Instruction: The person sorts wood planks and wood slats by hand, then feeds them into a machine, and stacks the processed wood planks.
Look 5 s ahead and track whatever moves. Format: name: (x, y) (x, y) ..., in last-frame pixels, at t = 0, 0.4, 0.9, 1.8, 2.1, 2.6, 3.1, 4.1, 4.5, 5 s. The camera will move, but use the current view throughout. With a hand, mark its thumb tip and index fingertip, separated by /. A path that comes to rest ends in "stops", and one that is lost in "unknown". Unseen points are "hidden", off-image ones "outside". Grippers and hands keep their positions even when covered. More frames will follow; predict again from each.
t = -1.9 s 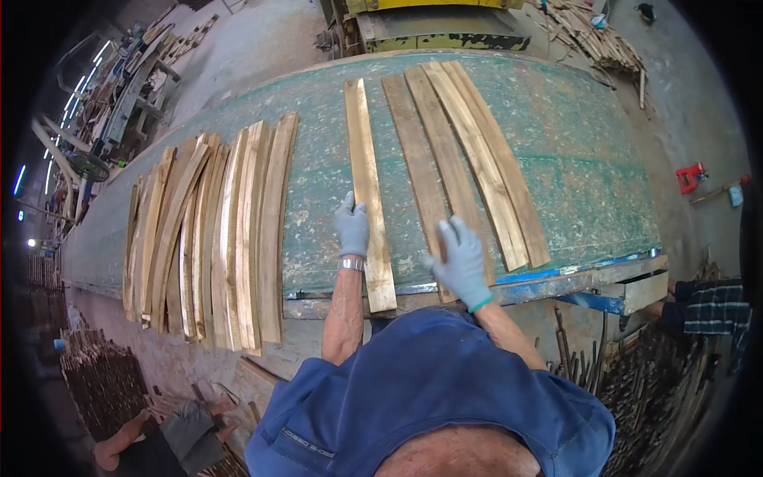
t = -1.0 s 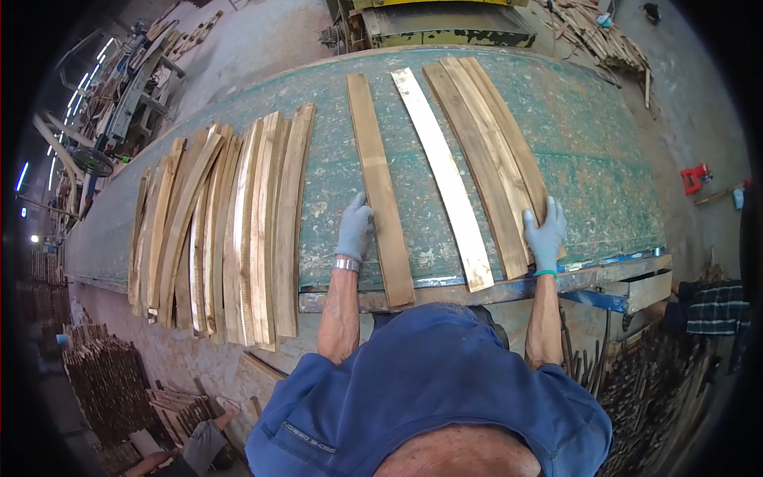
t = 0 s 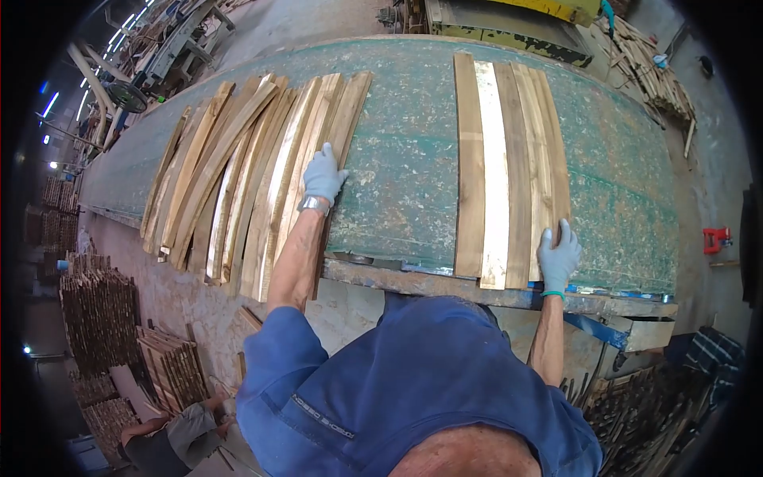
brown wood plank: (470, 161) (470, 161) (471, 164) (485, 104) (483, 48) (475, 19) (467, 14) (448, 4) outside hidden
bright pale wood plank: (495, 171) (495, 171) (496, 172) (505, 110) (500, 53) (489, 25) (481, 20) (464, 6) outside hidden
dark brown wood plank: (517, 171) (517, 171) (518, 175) (527, 115) (518, 55) (503, 28) (496, 23) (476, 7) outside hidden
light knotty wood plank: (539, 169) (539, 170) (541, 175) (549, 115) (535, 55) (518, 29) (510, 23) (487, 8) (475, 0) hidden
tan wood plank: (558, 169) (558, 168) (562, 176) (569, 119) (553, 58) (531, 29) (523, 23) (498, 8) (488, 3) hidden
grey-tan wood plank: (335, 161) (358, 157) (438, 161) (470, 97) (469, 40) (461, 16) (453, 10) (434, 3) outside hidden
long brown wood slat: (211, 163) (211, 163) (211, 163) (211, 163) (211, 163) hidden hidden hidden (223, 142) (255, 148)
left hand: (344, 173)/(327, 146) (358, 137)/(364, 128) (449, 168)/(442, 143) (498, 228)/(502, 190) (498, 120)/(493, 91) (488, 61)/(481, 39) (482, 46)/(475, 28) (464, 13)/(453, 4) (245, 123)/(216, 131) (280, 138)/(246, 139)
right hand: (548, 232)/(565, 220) (549, 230)/(565, 220) (545, 230)/(562, 216) (525, 224)/(545, 190) (521, 124)/(535, 97) (509, 60)/(520, 44) (500, 46)/(513, 32) (490, 21)/(498, 11) (548, 118)/(547, 108) (379, 197)/(373, 174)

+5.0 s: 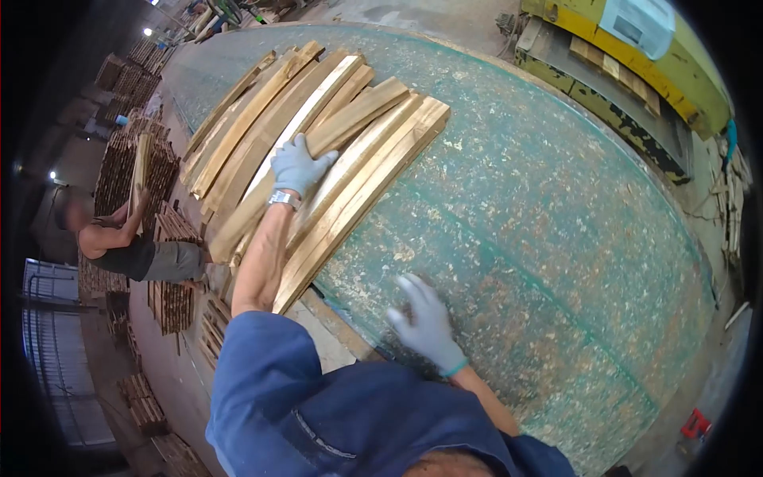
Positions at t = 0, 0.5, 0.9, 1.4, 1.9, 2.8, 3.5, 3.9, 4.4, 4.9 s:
long brown wood slat: (304, 153) (436, 191) (501, 181) (521, 181) (475, 217) (492, 193) (550, 62) (542, 57) (530, 43) (487, 22)
bright pale wood slat: (346, 173) (454, 198) (504, 251) (494, 192) (466, 179) (477, 164) (533, 49) (526, 46) (514, 32) (470, 21)
dark brown wood slat: hidden hidden (515, 325) (515, 325) (495, 277) (525, 209) (567, 68) (555, 64) (544, 51) (502, 26)
tan wood slat: hidden hidden (486, 362) (486, 362) (496, 305) (548, 228) (584, 78) (570, 71) (560, 56) (519, 32)
pale grooved wood plank: (358, 197) (435, 241) (557, 346) (540, 313) (515, 270) (578, 224) (604, 91) (592, 77) (576, 59) (535, 37)
left hand: (334, 155)/(298, 138) (466, 184)/(439, 178) (524, 191)/(502, 138) (476, 233)/(496, 193) (441, 189)/(447, 169) (430, 306)/(454, 269) (540, 121)/(545, 89) (547, 105)/(548, 72) (540, 79)/(541, 47) (256, 156)/(253, 153)
right hand: (392, 309)/(402, 278) (401, 270)/(451, 261) (594, 340)/(614, 328) (563, 324)/(579, 318) (483, 287)/(521, 287) (462, 308)/(512, 283) (559, 130)/(589, 111) (564, 109)/(590, 93) (567, 88)/(594, 79) (312, 227)/(340, 198)

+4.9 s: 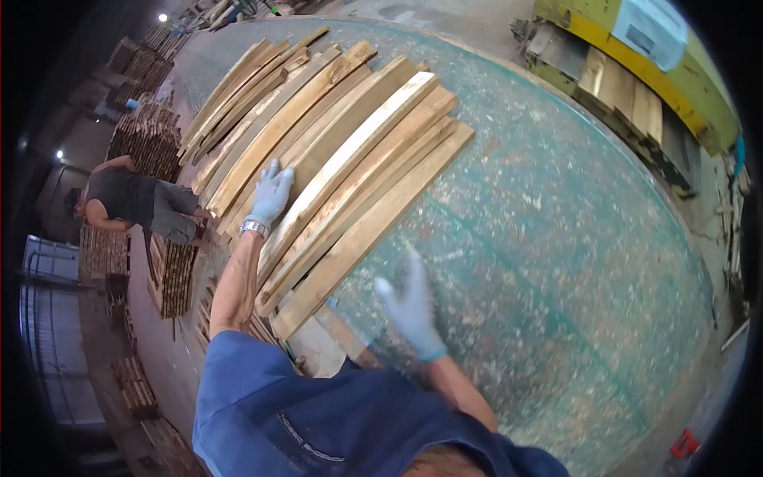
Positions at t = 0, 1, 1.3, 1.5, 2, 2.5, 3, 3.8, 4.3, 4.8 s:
rough mottled wood plank: (342, 161) (432, 277) (425, 284) (425, 330) (511, 348) (514, 372) (529, 374) (562, 298) (558, 300) (608, 208)
brown wood plank: (312, 155) (431, 220) (387, 182) (357, 165) (387, 226) (321, 152) (285, 150) stops
tan wood plank: hidden (342, 202) (342, 202) (342, 202) (342, 202) (342, 202) (342, 202) (411, 190) (412, 186) (460, 119)
light yellow wood plank: hidden (165, 358) (165, 358) (165, 358) (165, 358) (165, 358) (165, 358) (350, 325) (349, 283) (463, 139)
grey-brown wood plank: hidden hidden (240, 348) (240, 348) (240, 348) (240, 348) (240, 348) (400, 313) (395, 285) (495, 157)
reddish wood plank: hidden hidden (230, 384) (230, 384) (230, 384) (230, 384) (230, 384) (401, 363) (398, 336) (514, 188)
grey wood plank: hidden hidden hidden (207, 405) (207, 405) (374, 374) (460, 322) (483, 307) (491, 284) (553, 193)
beige wood plank: (370, 227) (415, 348) (350, 397) (350, 397) (350, 397) (381, 406) (412, 436) (470, 381) (493, 335) (576, 214)
left hand: (293, 175)/(286, 168) (446, 221)/(431, 209) (378, 160)/(382, 146) (351, 153)/(349, 136) (388, 241)/(372, 186) (299, 188)/(284, 147) (296, 359)/(311, 325) (360, 329)/(375, 296) (375, 346)/(392, 294) (446, 285)/(459, 220)
right hand: (377, 284)/(412, 250) (459, 297)/(507, 295) (340, 312)/(389, 308) (367, 360)/(429, 356) (461, 380)/(499, 373) (407, 360)/(451, 361) (440, 397)/(482, 409) (490, 337)/(532, 326) (419, 358)/(469, 336) (503, 300)/(561, 265)

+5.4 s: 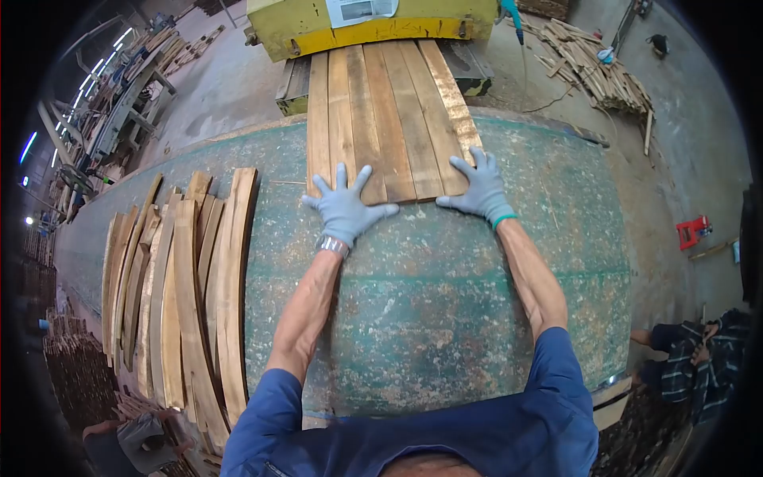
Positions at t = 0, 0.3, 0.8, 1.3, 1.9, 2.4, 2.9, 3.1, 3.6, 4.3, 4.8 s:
rough mottled wood plank: (454, 107) (432, 75) (419, 67) (407, 63) (386, 54) hidden hidden hidden hidden hidden hidden
brown wood plank: (191, 316) (191, 316) (191, 316) (191, 316) (191, 316) (191, 316) (234, 322) (246, 342) (325, 355) (305, 468) (305, 468)
tan wood plank: (318, 123) (316, 91) (313, 81) (309, 77) (293, 74) hidden hidden hidden hidden hidden hidden
light yellow wood plank: (341, 119) (335, 88) (331, 76) (326, 72) (308, 70) hidden hidden hidden hidden hidden hidden
grey-brown wood plank: (365, 119) (353, 86) (347, 77) (343, 73) (323, 66) hidden hidden hidden hidden hidden hidden
reddish wood plank: (390, 119) (373, 86) (365, 78) (360, 73) (338, 63) hidden hidden hidden hidden hidden hidden
grey wood plank: (414, 119) (396, 86) (386, 77) (378, 71) (357, 62) hidden hidden hidden hidden hidden hidden
beige wood plank: (436, 117) (415, 83) (404, 73) (394, 68) (373, 58) hidden hidden hidden hidden hidden hidden
orange-tan wood plank: (171, 322) (171, 322) (171, 322) (171, 322) (171, 322) (171, 322) (207, 325) (209, 325) (245, 316) (369, 280) (355, 287)
light brown wood plank: (231, 292) (231, 292) (231, 292) (231, 292) (231, 292) (231, 292) (272, 281) (294, 293) (294, 293) (294, 293) (325, 301)
grey-brown wood plank: hidden hidden hidden hidden hidden hidden hidden hidden (269, 325) (269, 325) (298, 327)
light yellow wood slat: hidden hidden hidden hidden hidden hidden hidden hidden hidden (248, 320) (286, 318)
beige wood slat: hidden hidden hidden hidden hidden hidden hidden hidden hidden (219, 332) (250, 337)
left hand: (397, 212)/(365, 170) (378, 144)/(354, 112) (370, 118)/(350, 90) (362, 104)/(343, 76) (306, 115)/(296, 92) (154, 296)/(143, 297) (190, 307)/(168, 299) (205, 318)/(183, 305) (236, 327)/(227, 305) (241, 313)/(215, 282) (272, 314)/(253, 282)
right hand: (442, 203)/(455, 158) (421, 141)/(434, 108) (408, 111)/(421, 87) (398, 95)/(411, 73) (365, 125)/(370, 103) (222, 376)/(212, 337) (223, 353)/(242, 303) (211, 353)/(226, 303) (328, 301)/(353, 264) (369, 335)/(387, 305) (329, 349)/(351, 323)

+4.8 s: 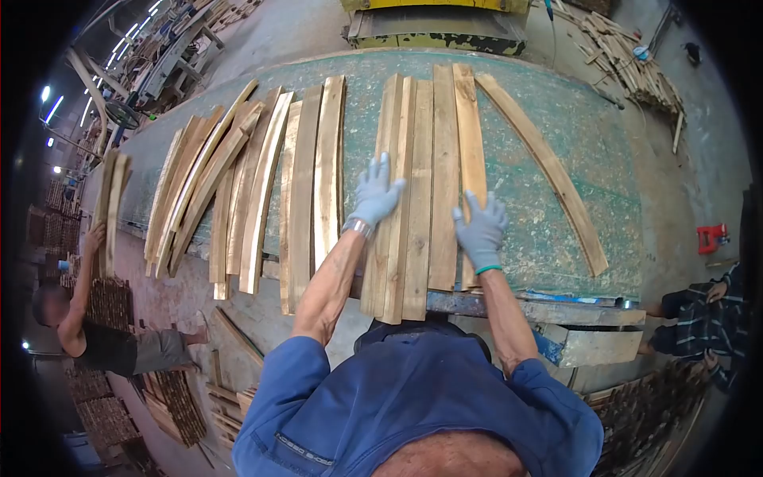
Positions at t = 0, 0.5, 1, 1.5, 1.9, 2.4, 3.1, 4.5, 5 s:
brown wood plank: (552, 167) (532, 168) (495, 178) (491, 197) (495, 193) (489, 137) (475, 68) (448, 24) (445, 21)
orange-tan wood plank: (472, 167) (502, 169) (470, 160) (469, 177) (470, 179) (466, 132) (456, 65) (434, 27) (431, 24)
light brown wood plank: (445, 176) (447, 176) (447, 176) (447, 176) (447, 176) (445, 139) (438, 79) (420, 31) (418, 29)
grey-brown wood plank: (418, 197) (421, 199) (421, 199) (421, 199) (421, 199) (420, 160) (417, 93) (403, 31) (401, 28)
light yellow wood slat: (398, 197) (397, 193) (397, 177) (397, 177) (397, 177) (395, 155) (396, 89) (386, 28) (384, 25)
beige wood slat: (380, 191) (376, 185) (378, 175) (363, 179) (369, 172) (371, 144) (377, 77) (374, 25) (370, 23)
left hand: (399, 179)/(383, 151) (410, 189)/(390, 161) (391, 166)/(364, 149) (377, 163)/(363, 149) (406, 289)/(401, 234) (411, 274)/(405, 229) (421, 175)/(412, 142) (406, 52)/(396, 36) (402, 43)/(393, 27)
right hand: (451, 212)/(473, 189) (545, 219)/(553, 198) (464, 247)/(497, 220) (472, 273)/(495, 244) (457, 319)/(486, 280) (453, 240)/(471, 219) (448, 153)/(460, 126) (429, 48)/(438, 36) (421, 39)/(434, 26)

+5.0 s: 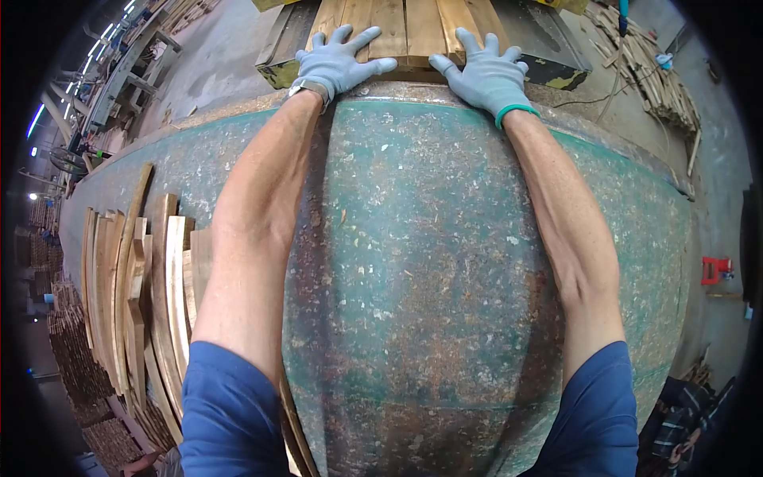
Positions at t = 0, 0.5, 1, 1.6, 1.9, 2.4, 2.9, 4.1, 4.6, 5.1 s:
brown wood plank: (486, 24) (479, 8) hidden hidden hidden hidden hidden hidden hidden hidden
orange-tan wood plank: (457, 26) (449, 8) hidden hidden hidden hidden hidden hidden hidden hidden
light brown wood plank: (423, 30) (421, 12) hidden hidden hidden hidden hidden hidden hidden hidden
grey-brown wood plank: (389, 27) (389, 11) hidden hidden hidden hidden hidden hidden hidden hidden
pale glossy wood slat: (277, 350) (277, 350) (277, 350) (292, 389) (390, 403) (432, 463) outside outside outside outside
dark grey wood plank: (250, 360) (250, 360) (250, 360) (271, 382) (353, 373) (386, 409) (268, 395) (239, 414) (307, 457) (307, 457)
rough tan wood plank: hidden hidden hidden (194, 446) outside outside outside stops
rough brown wood plank: hidden hidden hidden hidden hidden (428, 415) (427, 432) (459, 395) stops
pale smooth wood plank: (198, 379) (198, 379) (198, 379) (198, 379) (198, 379) (198, 379) (198, 379) (198, 379) (198, 379) (205, 411)
left hand: (392, 69)/(373, 29) (404, 40)/(376, 16) (222, 207)/(218, 140) (240, 418)/(218, 393) (309, 415)/(264, 378) outside/(364, 462) (299, 466)/(266, 445) (243, 443)/(213, 415) (278, 473)/(237, 455) (208, 451)/(201, 427)
right hand: (437, 63)/(465, 32) (430, 37)/(460, 13) (444, 65)/(451, 29) (280, 472)/(295, 441) (347, 460)/(410, 425) outside/(467, 454) outside outside/(523, 476) outside outside/(488, 468)

